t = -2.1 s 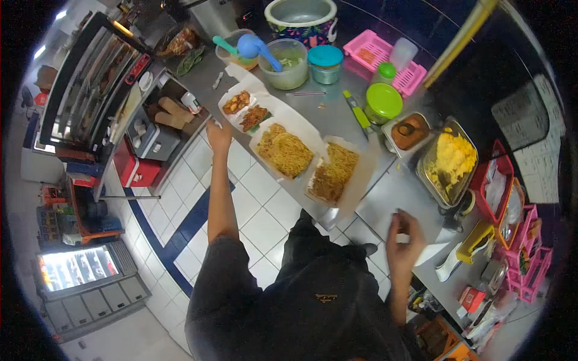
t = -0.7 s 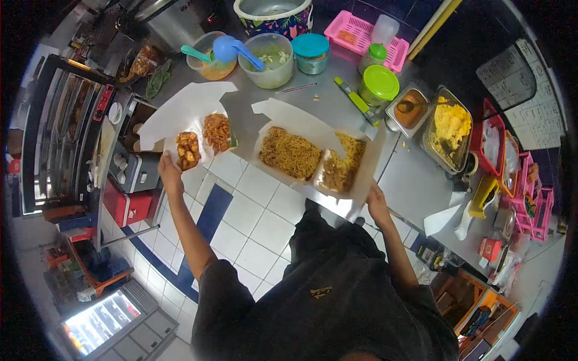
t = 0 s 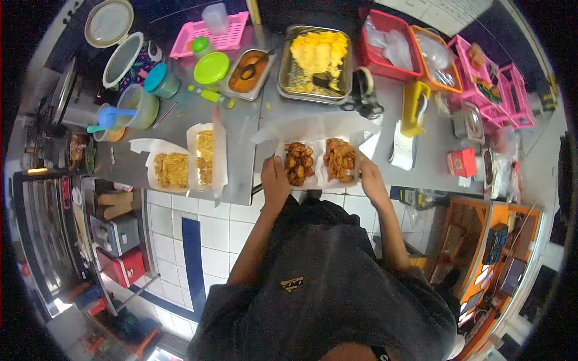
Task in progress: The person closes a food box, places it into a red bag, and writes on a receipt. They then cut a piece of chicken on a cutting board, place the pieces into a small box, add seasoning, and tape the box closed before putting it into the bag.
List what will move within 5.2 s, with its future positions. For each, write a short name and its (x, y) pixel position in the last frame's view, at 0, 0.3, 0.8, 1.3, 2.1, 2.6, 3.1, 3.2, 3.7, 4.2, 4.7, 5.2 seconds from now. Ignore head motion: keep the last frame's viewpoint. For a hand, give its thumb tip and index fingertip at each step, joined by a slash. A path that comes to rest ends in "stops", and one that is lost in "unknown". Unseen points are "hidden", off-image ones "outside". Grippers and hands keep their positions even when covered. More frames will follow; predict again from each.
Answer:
left hand: (278, 158)/(278, 153) (278, 150)/(270, 146) (287, 117)/(287, 112) (290, 107)/(292, 108) (286, 153)/(280, 137) (287, 149)/(286, 146) (287, 149)/(286, 145) (288, 149)/(287, 147) (285, 148)/(284, 146) (281, 151)/(282, 146) (285, 159)/(280, 138) (305, 169)/(311, 138)
right hand: (362, 154)/(354, 150) (357, 153)/(357, 150) (349, 119)/(344, 113) (347, 109)/(344, 107) (350, 151)/(346, 134) (350, 142)/(344, 140) (346, 140)/(344, 145) (346, 136)/(343, 142) (341, 129)/(338, 137) (336, 133)/(333, 130) (348, 150)/(348, 141) (337, 160)/(344, 143)

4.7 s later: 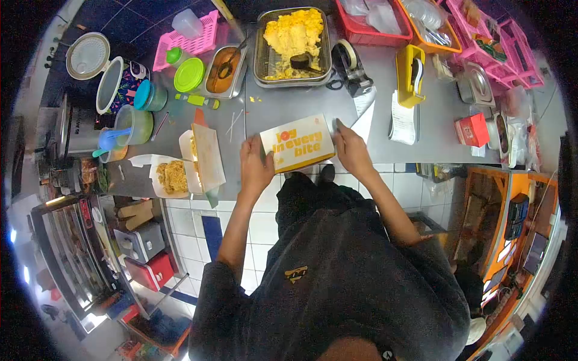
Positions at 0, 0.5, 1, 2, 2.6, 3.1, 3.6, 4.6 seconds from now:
white and yellow chicken box: (297, 143) (302, 134) (299, 134) (300, 131) (299, 130) (299, 131) (300, 129) (275, 134)
left hand: (272, 152)/(264, 131) (293, 159)/(292, 126) (294, 161)/(298, 129) (302, 155)/(310, 129) (305, 154)/(310, 127) (306, 154)/(310, 126) (314, 152)/(312, 125) (298, 141)/(300, 122)
right hand: (335, 133)/(336, 123) (327, 145)/(332, 125) (333, 143)/(323, 124) (374, 77)/(367, 77) (352, 119)/(348, 120) (312, 146)/(313, 149) (322, 148)/(323, 145) (536, 153)/(535, 154)

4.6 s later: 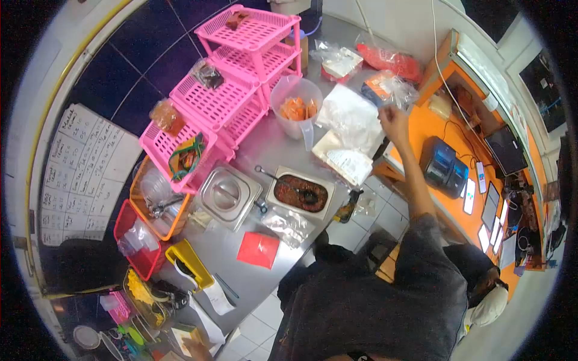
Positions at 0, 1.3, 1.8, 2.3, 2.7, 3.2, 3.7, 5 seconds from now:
red printed tote bag: (390, 61) (391, 58) (390, 4) (427, 11) (325, 310) (326, 343) (339, 354) (321, 356)
left hand: (195, 341)/(187, 332) (246, 233)/(236, 224) (258, 233)/(250, 224) (286, 260)/(293, 247) (247, 299)/(281, 275) (324, 342)/(325, 335) (322, 349)/(322, 346) (300, 346)/(305, 339)
right hand: (380, 108)/(381, 110) (368, 58)/(370, 58) outside outside (470, 270)/(466, 242) (342, 330)/(344, 322) (355, 335)/(374, 324) (346, 337)/(342, 335)

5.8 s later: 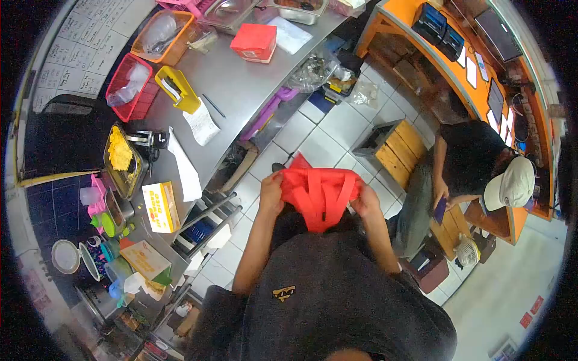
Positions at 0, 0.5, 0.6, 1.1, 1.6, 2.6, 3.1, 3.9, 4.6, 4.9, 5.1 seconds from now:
white and yellow chicken box: (161, 208) (161, 208) (161, 208) (161, 208) (161, 208) (163, 201) (162, 199) (164, 198) (233, 251) (253, 248) (248, 235)
red printed tote bag: (320, 191) (323, 182) (328, 184) (311, 197) (251, 218) (193, 224) (193, 221) (198, 221) (204, 221) (226, 192) (229, 208)
left hand: (282, 171)/(288, 166) (291, 176)/(285, 159) (306, 190)/(293, 162) (306, 183)/(309, 171) (201, 212)/(185, 200) (166, 214)/(149, 203) (164, 213)/(149, 203) (162, 205)/(138, 190) (224, 256)/(212, 218) (235, 231)/(221, 205) (227, 218)/(224, 201)
right hand: (357, 174)/(351, 172) (361, 182)/(360, 169) (368, 170)/(367, 166) (328, 192)/(330, 157) (256, 201)/(255, 185) (172, 207)/(178, 204) (168, 205)/(176, 206) (194, 215)/(200, 199) (221, 240)/(215, 235) (261, 247)/(253, 239) (277, 263)/(265, 249)

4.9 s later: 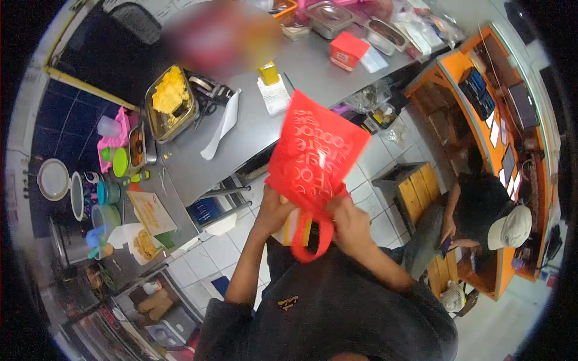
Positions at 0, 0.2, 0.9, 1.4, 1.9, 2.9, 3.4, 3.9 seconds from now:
white and yellow chicken box: (296, 227) (293, 215) hidden hidden hidden (319, 97) (352, 93) (318, 94)
red printed tote bag: (314, 153) (306, 172) (294, 159) (291, 164) (281, 179) (319, 105) (333, 78) (326, 66)
left hand: (301, 198)/(292, 170) (295, 184)/(290, 169) (274, 156)/(273, 147) (263, 160)/(269, 150) (269, 158)/(273, 153) (334, 92)/(329, 72) (349, 85)/(347, 70) (315, 87)/(303, 74)
right hand: (328, 218)/(327, 206) (331, 241)/(331, 221) (327, 260)/(323, 248) (322, 178)/(312, 180) (305, 208)/(297, 212) (330, 138)/(332, 144) (373, 59)/(371, 52) (332, 86)/(328, 86)

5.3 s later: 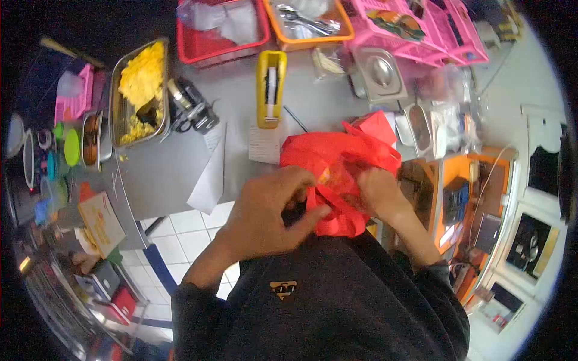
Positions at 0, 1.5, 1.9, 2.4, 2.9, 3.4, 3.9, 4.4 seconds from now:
red printed tote bag: (336, 176) (346, 195) (347, 205) (359, 198) (354, 174) stops
small red carton: (375, 128) (380, 134) (419, 148) (393, 173) (368, 170) hidden hidden hidden
long white receipt: (210, 171) (210, 171) (210, 171) (210, 171) (210, 171) (210, 171) (212, 161) (226, 158)
thin dark pen: (296, 119) (296, 119) (296, 119) (296, 119) (296, 119) (296, 119) (296, 119) (304, 110)
left hand: (319, 206)/(310, 192) (385, 151)/(391, 118) (436, 169)/(450, 118) (406, 196)/(416, 147) (370, 188)/(388, 175) (278, 158)/(271, 123) (224, 185)/(217, 172) (244, 212)/(244, 197)
right hand: (351, 201)/(358, 182) (409, 207)/(411, 200) (417, 201)/(418, 195) (402, 178)/(409, 165) (410, 181)/(411, 154) (432, 196)/(443, 177) (253, 159)/(255, 146) (309, 110)/(312, 105)

